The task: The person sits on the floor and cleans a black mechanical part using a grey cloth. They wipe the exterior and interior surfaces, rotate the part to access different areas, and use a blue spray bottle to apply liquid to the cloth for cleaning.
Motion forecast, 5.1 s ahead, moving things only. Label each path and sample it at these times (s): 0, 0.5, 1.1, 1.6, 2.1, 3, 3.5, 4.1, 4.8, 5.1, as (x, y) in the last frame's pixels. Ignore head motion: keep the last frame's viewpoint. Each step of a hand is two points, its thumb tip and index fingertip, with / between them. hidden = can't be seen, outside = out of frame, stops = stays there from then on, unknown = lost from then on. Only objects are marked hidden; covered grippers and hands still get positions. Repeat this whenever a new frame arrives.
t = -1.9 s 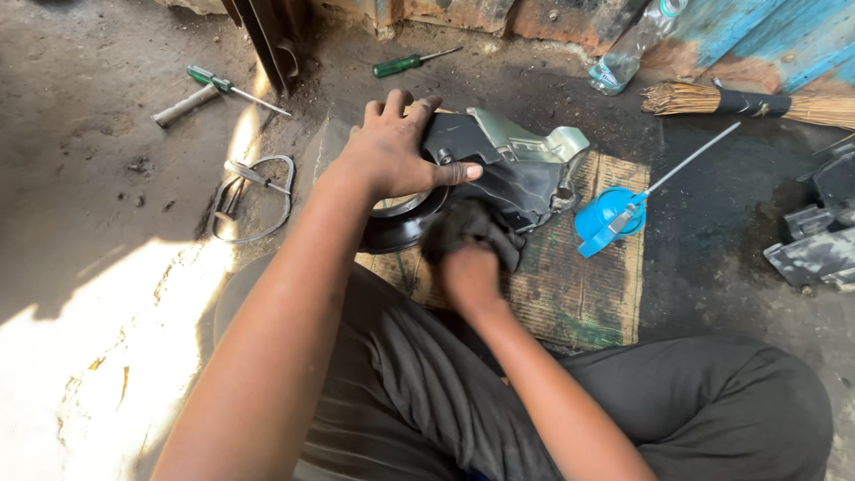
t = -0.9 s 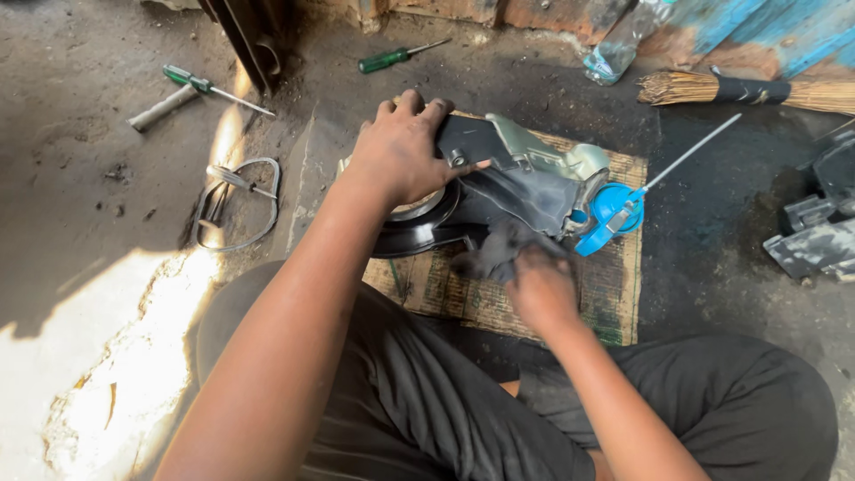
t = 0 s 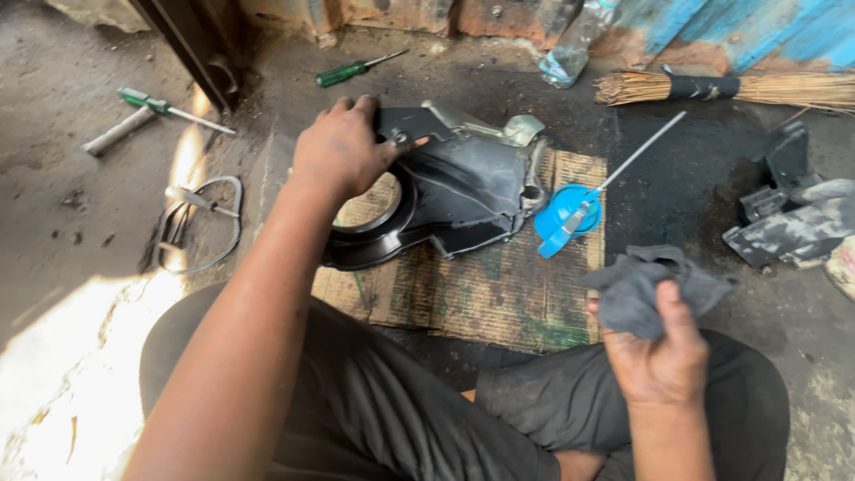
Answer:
black mechanical cover with round opening: (425, 184) (444, 187) (444, 188) (444, 187) (421, 136) (422, 151) (417, 193) (414, 185) (418, 184) (415, 193)
grey cloth: (655, 287) (633, 281) (704, 267) (764, 283) (619, 280) (672, 276) (565, 284) (510, 251) (474, 247) (501, 245)
left hand: (407, 147)/(367, 105) (411, 148)/(375, 105) (400, 144)/(382, 103) (398, 143)/(381, 98) (375, 107)/(378, 48) (369, 123)/(406, 71) (351, 146)/(376, 108) (365, 152)/(401, 99) (376, 155)/(414, 104) (364, 154)/(403, 100)
right hand: (670, 301)/(654, 299) (628, 309)/(625, 279) (699, 311)/(696, 299) (773, 294)/(767, 271) (580, 279)/(583, 267) (640, 266)/(644, 258) (514, 284)/(517, 283) (477, 265)/(478, 265) (461, 274)/(463, 271) (486, 269)/(484, 258)

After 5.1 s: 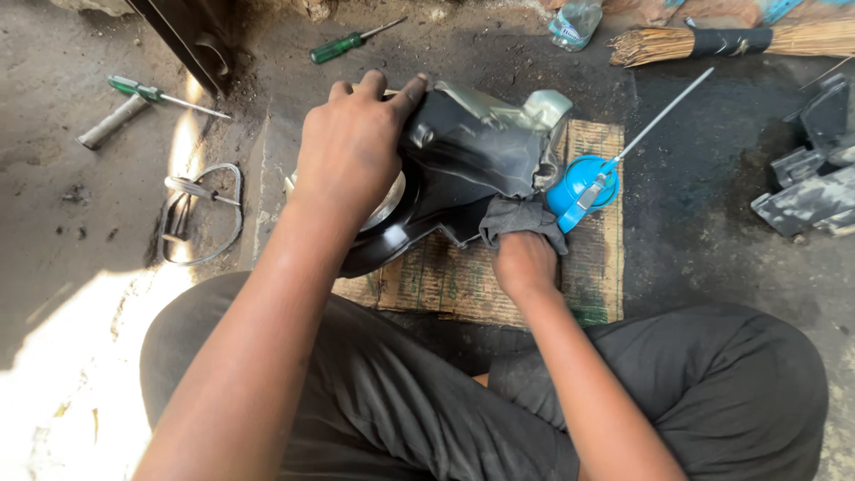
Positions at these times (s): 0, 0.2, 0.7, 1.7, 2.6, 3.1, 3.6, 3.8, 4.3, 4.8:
black mechanical cover with round opening: (434, 174) (439, 174) (450, 175) (443, 175) (448, 171) (446, 169) (451, 172) (451, 173) (444, 173) (444, 172)
grey cloth: (521, 223) (499, 235) (500, 245) (507, 254) (504, 253) (459, 240) (429, 254) (421, 252) (503, 243) (525, 262)
left hand: (378, 134)/(419, 72) (381, 129)/(412, 58) (390, 131)/(415, 80) (386, 122)/(411, 86) (393, 123)/(415, 83) (390, 121)/(411, 84) (393, 121)/(414, 83) (393, 122)/(418, 83) (385, 119)/(409, 81) (381, 117)/(405, 81)
right hand: (506, 248)/(503, 236) (477, 267)/(472, 265) (493, 282)/(489, 281) (485, 289)/(480, 272) (486, 294)/(481, 280) (445, 276)/(446, 281) (400, 312)/(407, 303) (416, 303)/(416, 298) (551, 273)/(542, 244) (520, 267)/(517, 262)

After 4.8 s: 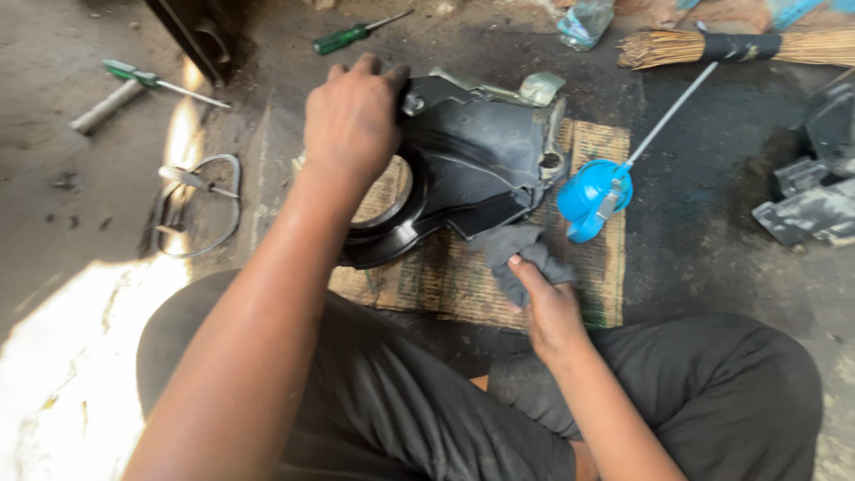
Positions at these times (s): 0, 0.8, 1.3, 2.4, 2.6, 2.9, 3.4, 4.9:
grey cloth: (521, 257) (547, 242) (544, 223) (560, 220) (550, 229) (540, 232) (577, 236) (537, 322)
right hand: (516, 261)/(514, 256) (526, 253)/(528, 234) (515, 246)/(528, 242) (538, 226)/(542, 226) (538, 225)/(535, 222) (551, 236)/(533, 232) (624, 243)/(593, 188) (651, 295)/(629, 281)

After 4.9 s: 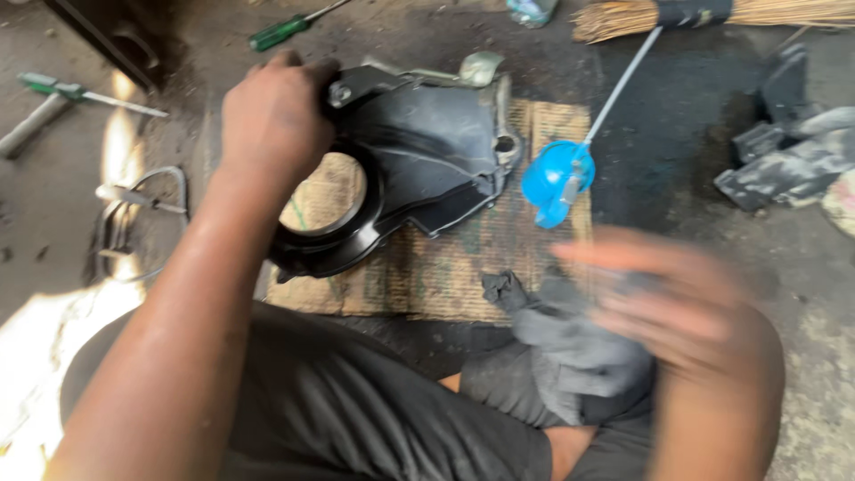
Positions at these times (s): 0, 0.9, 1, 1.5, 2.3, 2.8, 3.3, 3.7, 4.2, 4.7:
right hand: (607, 280)/(586, 267) (485, 210)/(485, 204) (481, 215)/(480, 206) (488, 215)/(480, 208) (487, 208)/(483, 204) (486, 207)/(485, 199) stops

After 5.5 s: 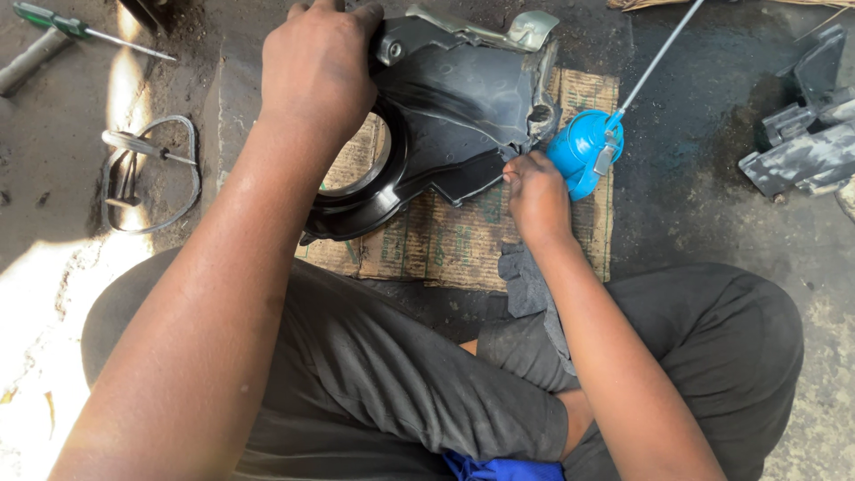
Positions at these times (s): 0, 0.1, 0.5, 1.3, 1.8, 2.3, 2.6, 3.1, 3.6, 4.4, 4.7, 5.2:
right hand: (509, 175)/(508, 169) (510, 174)/(509, 170) (514, 172)/(515, 167) (507, 184)/(501, 182) (506, 182)/(501, 177) (506, 169)/(512, 169) (510, 174)/(514, 167) (509, 182)/(508, 172) (505, 188)/(498, 177) (513, 181)/(504, 176) (502, 182)/(500, 176) (495, 188)/(489, 183)

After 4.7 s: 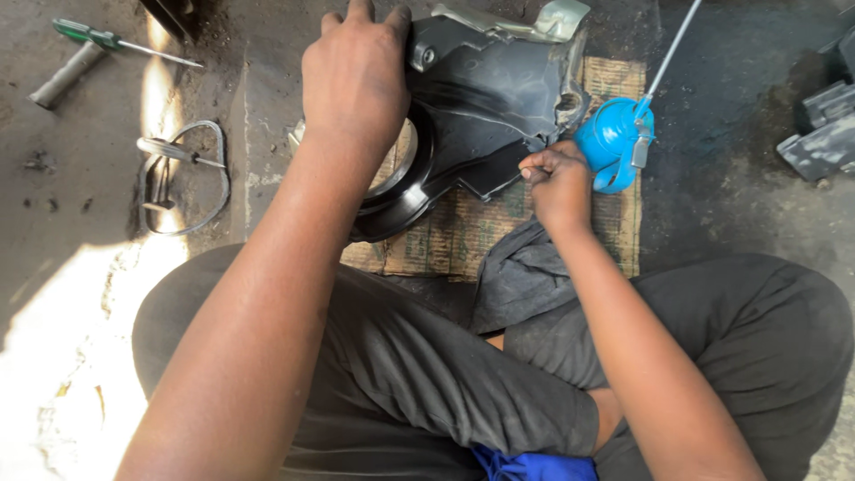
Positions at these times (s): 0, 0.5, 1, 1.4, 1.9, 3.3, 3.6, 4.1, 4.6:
right hand: (525, 173)/(523, 167) (519, 179)/(513, 175) (502, 188)/(499, 181) (502, 190)/(500, 184) (513, 192)/(512, 183) (487, 192)/(491, 182) (499, 189)/(505, 188) (526, 162)/(531, 159) (537, 168)/(539, 160)

